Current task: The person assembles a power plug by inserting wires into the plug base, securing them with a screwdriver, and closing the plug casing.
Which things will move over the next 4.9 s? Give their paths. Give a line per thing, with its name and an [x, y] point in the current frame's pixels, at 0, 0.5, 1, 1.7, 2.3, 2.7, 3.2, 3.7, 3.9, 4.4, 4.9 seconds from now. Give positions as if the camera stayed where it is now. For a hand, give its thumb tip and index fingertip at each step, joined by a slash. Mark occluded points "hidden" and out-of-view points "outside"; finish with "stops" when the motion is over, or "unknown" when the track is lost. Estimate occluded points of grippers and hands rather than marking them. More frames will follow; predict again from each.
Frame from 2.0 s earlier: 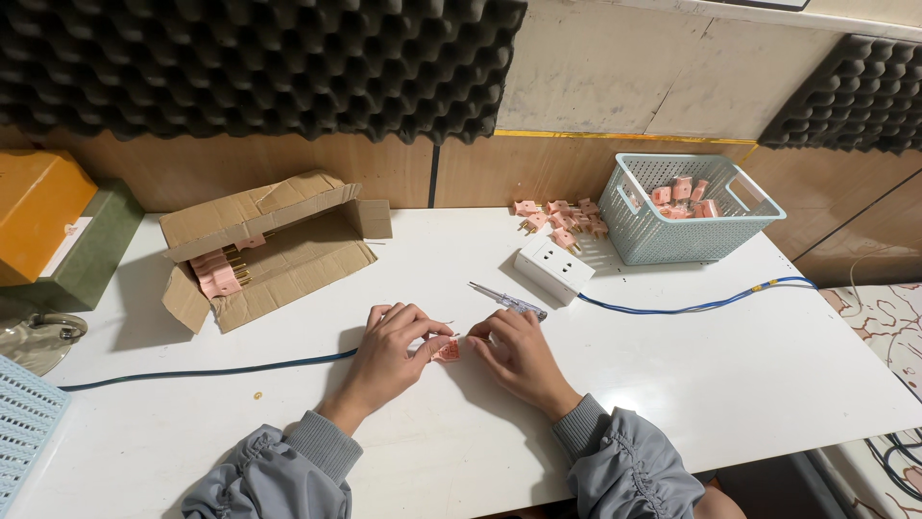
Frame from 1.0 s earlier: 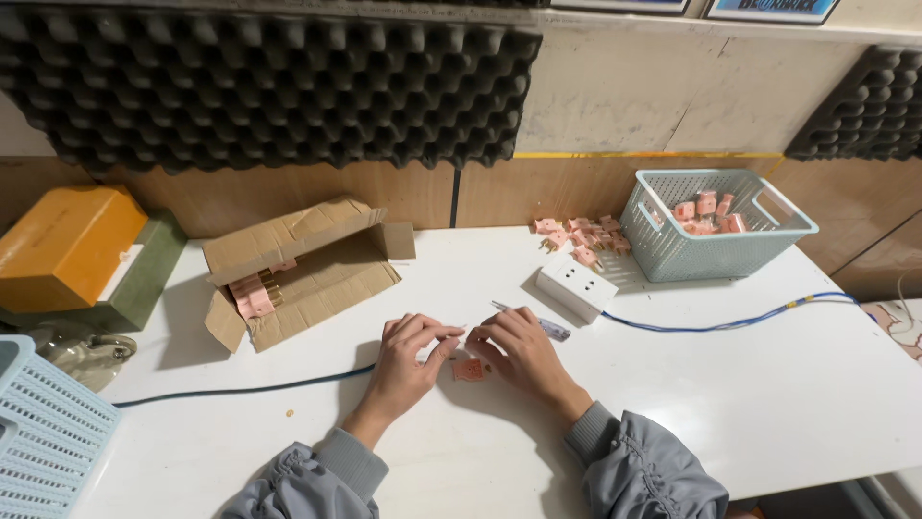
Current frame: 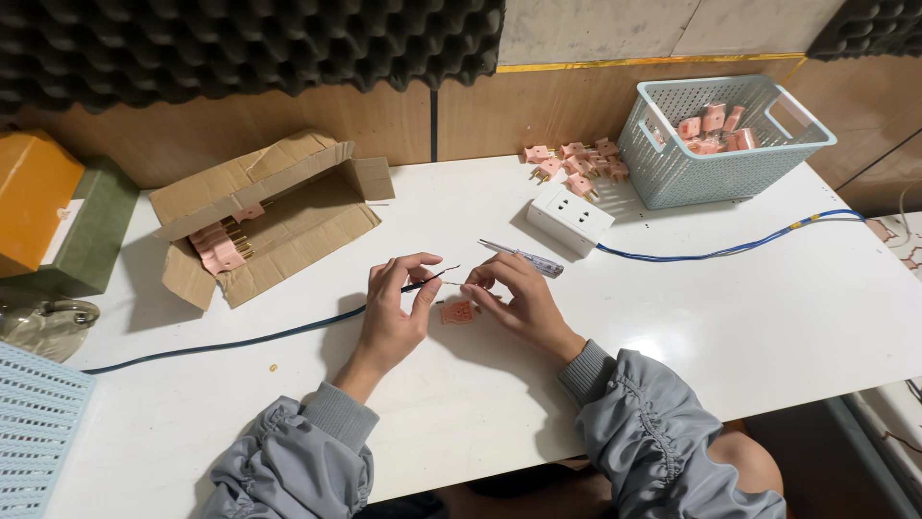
left hand: [437, 284]/[439, 262] [439, 286]/[433, 259] [437, 285]/[429, 259] [442, 286]/[430, 259] [450, 296]/[452, 271] [443, 296]/[446, 270] [452, 301]/[455, 274] stops
right hand: [467, 289]/[469, 285] [458, 288]/[461, 287] [456, 294]/[461, 276] [465, 292]/[466, 286] [470, 283]/[467, 284] [468, 293]/[469, 264] [473, 282]/[472, 284] [469, 291]/[467, 282] [472, 287]/[471, 282] [470, 292]/[471, 275] [470, 292]/[471, 287]

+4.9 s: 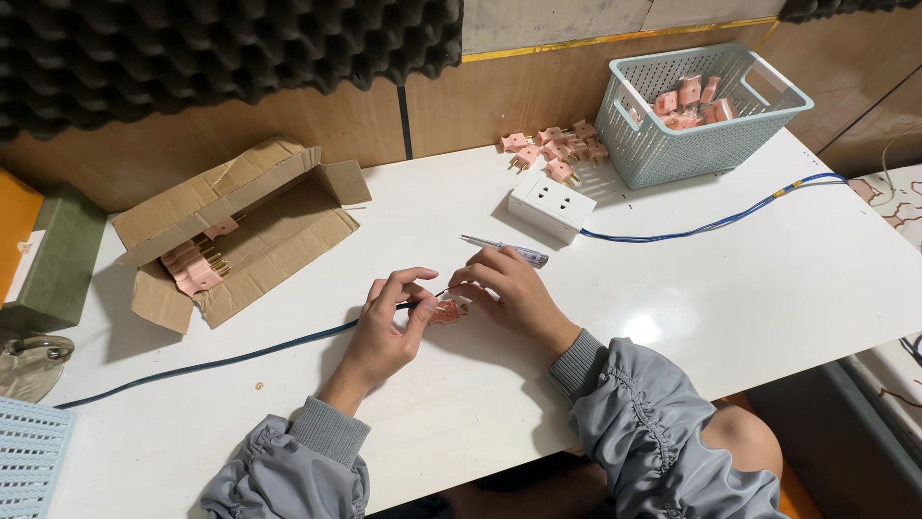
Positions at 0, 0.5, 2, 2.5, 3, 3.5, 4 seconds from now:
dark blue cable with stripped ends: [248, 355] [252, 355] [235, 335] stops
brass plug pin: hidden hidden [473, 286] [465, 281] [454, 286] [450, 280] [451, 298]
left hand: [433, 301]/[435, 279] [429, 300]/[431, 277] [384, 257]/[391, 244] [452, 284]/[450, 278] [451, 291]/[447, 288] [447, 289]/[451, 281] [441, 304]/[441, 300]
right hand: [453, 289]/[453, 284] [469, 272]/[466, 262] [480, 290]/[481, 284] [476, 284]/[478, 280] [465, 289]/[462, 285] [462, 283]/[457, 281] [462, 297]/[460, 295]

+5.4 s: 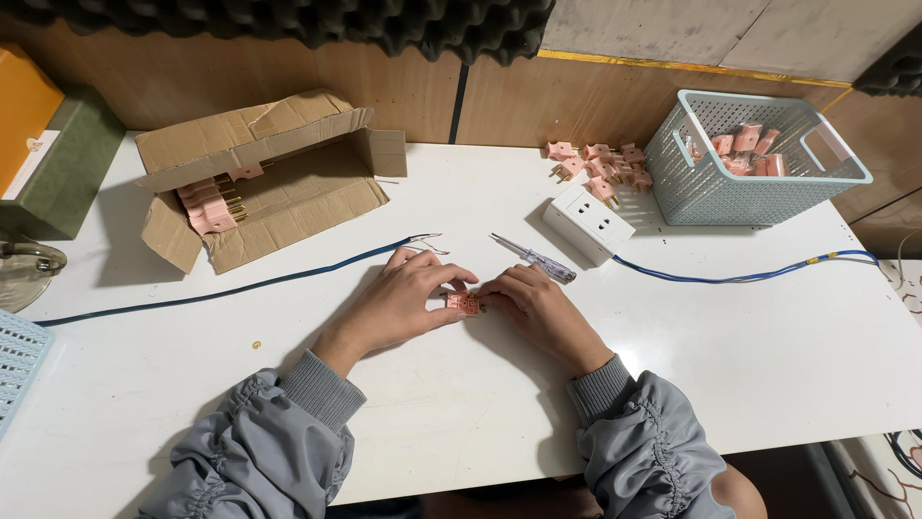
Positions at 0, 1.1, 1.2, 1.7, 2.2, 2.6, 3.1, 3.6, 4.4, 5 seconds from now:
brass plug pin: hidden [492, 304] [491, 303] [494, 294] [481, 285] [477, 292] [475, 294] [474, 293] [472, 295] [474, 300]
left hand: [454, 317]/[464, 284] [465, 308]/[461, 285] [474, 313]/[470, 293] [482, 311]/[475, 307] [474, 284]/[469, 279] [470, 295]/[464, 291] [467, 303]/[464, 299] [466, 302]/[465, 299] [465, 304]/[462, 302] [471, 311]/[461, 304]
right hand: [483, 297]/[481, 299] [494, 313]/[503, 300] [497, 311]/[504, 302] [506, 295]/[507, 292] [492, 284]/[490, 280] [489, 295]/[484, 287] [477, 302]/[478, 299] stops

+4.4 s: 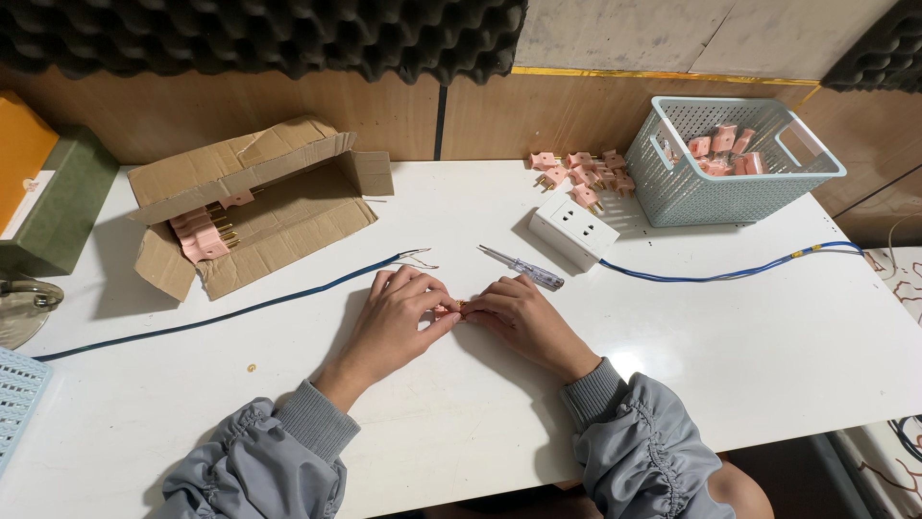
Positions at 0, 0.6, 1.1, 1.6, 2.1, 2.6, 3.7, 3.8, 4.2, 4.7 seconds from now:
clear-handled screwdriver: [523, 267] [523, 267] [523, 267] [523, 267] [523, 267] [522, 264] [515, 267] [507, 276] [500, 284] [493, 289]
brass plug pin: [462, 307] [464, 312] [465, 310] [469, 316] [473, 317] stops
left hand: [456, 316]/[453, 314] [462, 323]/[452, 317] [459, 321]/[457, 310] [460, 332]/[456, 295] [407, 292]/[408, 280] [467, 319]/[462, 299] [466, 331]/[452, 320] [468, 330]/[455, 318] [471, 328]/[460, 312] [468, 329]/[460, 310]
right hand: [468, 316]/[466, 314] [469, 317]/[470, 315] [472, 315]/[473, 314] [472, 322]/[472, 318] [485, 305]/[481, 300] [526, 262]/[524, 248] [536, 260]/[520, 243] [522, 275]/[512, 242] [512, 284]/[508, 245] [497, 297]/[505, 248]

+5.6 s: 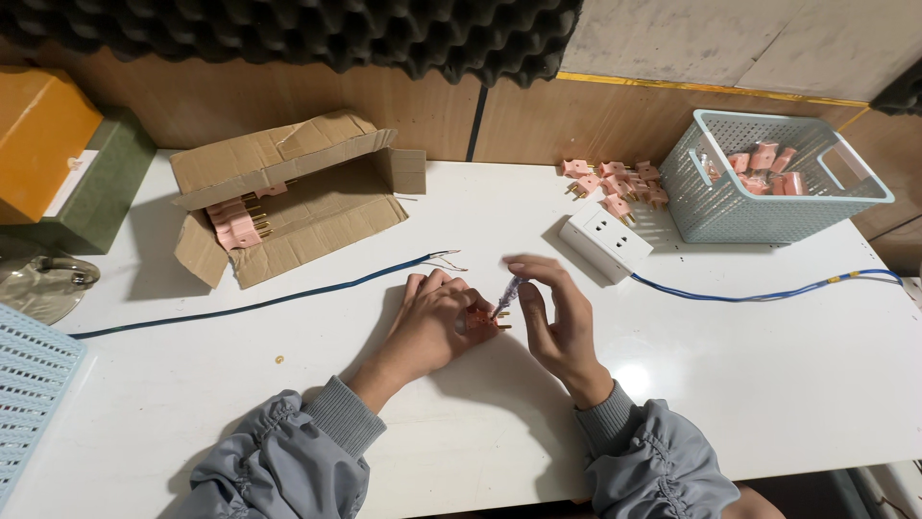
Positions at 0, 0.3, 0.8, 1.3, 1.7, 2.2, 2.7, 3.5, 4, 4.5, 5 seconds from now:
pink plug cover: [571, 336] [571, 336] [571, 336] [571, 336] [571, 336] [571, 336] [571, 336] [491, 286] [492, 292] [500, 286] [480, 307]
clear-handled screwdriver: [507, 296] [510, 295] [508, 294] [513, 296] [516, 294] [570, 250] [552, 269] [543, 269] stops
left hand: [499, 330]/[486, 317] [502, 331]/[487, 318] [498, 331]/[487, 316] [485, 338]/[486, 312] [495, 333]/[486, 316] [488, 328]/[481, 277] [483, 349]/[475, 300] [483, 305]/[472, 288] [491, 306]/[478, 307] [479, 328]/[471, 284] [469, 337]/[476, 291]
right hand: [524, 283]/[513, 266] [533, 284]/[514, 261] [523, 288]/[516, 262] [517, 289]/[521, 265] [515, 291]/[514, 265] [584, 253]/[593, 243] [575, 294]/[580, 279] [488, 305]/[495, 272] [495, 290]/[488, 271] [497, 304]/[490, 269] [485, 326]/[475, 314]

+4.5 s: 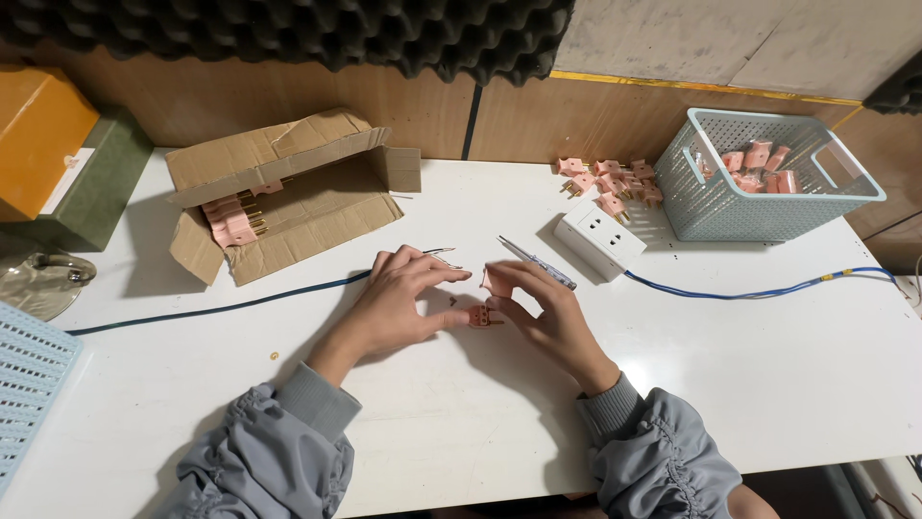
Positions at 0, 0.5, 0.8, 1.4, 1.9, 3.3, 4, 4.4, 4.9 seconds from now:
pink plug base: [477, 316] [468, 317] [471, 316] [472, 318] [478, 296] [450, 266] [465, 273] [467, 273] [460, 260]
pink plug cover: [494, 283] [472, 304] [475, 308] [476, 314] [477, 289] [451, 262] [464, 268] [467, 269] [458, 256]
brass plug pin: hidden hidden hidden hidden hidden [466, 251] [481, 259] [483, 261] [480, 246]
brass plug pin: [496, 323] hidden hidden hidden hidden [470, 261] [487, 270] [485, 264] [481, 257]
left hand: [473, 324]/[465, 281] [463, 333]/[470, 288] [463, 331]/[472, 290] [465, 327]/[477, 301] [478, 309]/[469, 288] [436, 265]/[444, 270] [454, 279]/[455, 283] [454, 277]/[456, 283] [445, 267]/[456, 250]
right hand: [491, 301]/[484, 266] [478, 322]/[469, 310] [475, 324]/[467, 305] [478, 329]/[472, 311] [486, 305]/[480, 280] [476, 266]/[476, 271] [466, 272]/[474, 252] [470, 271]/[470, 251] [500, 254]/[485, 238]

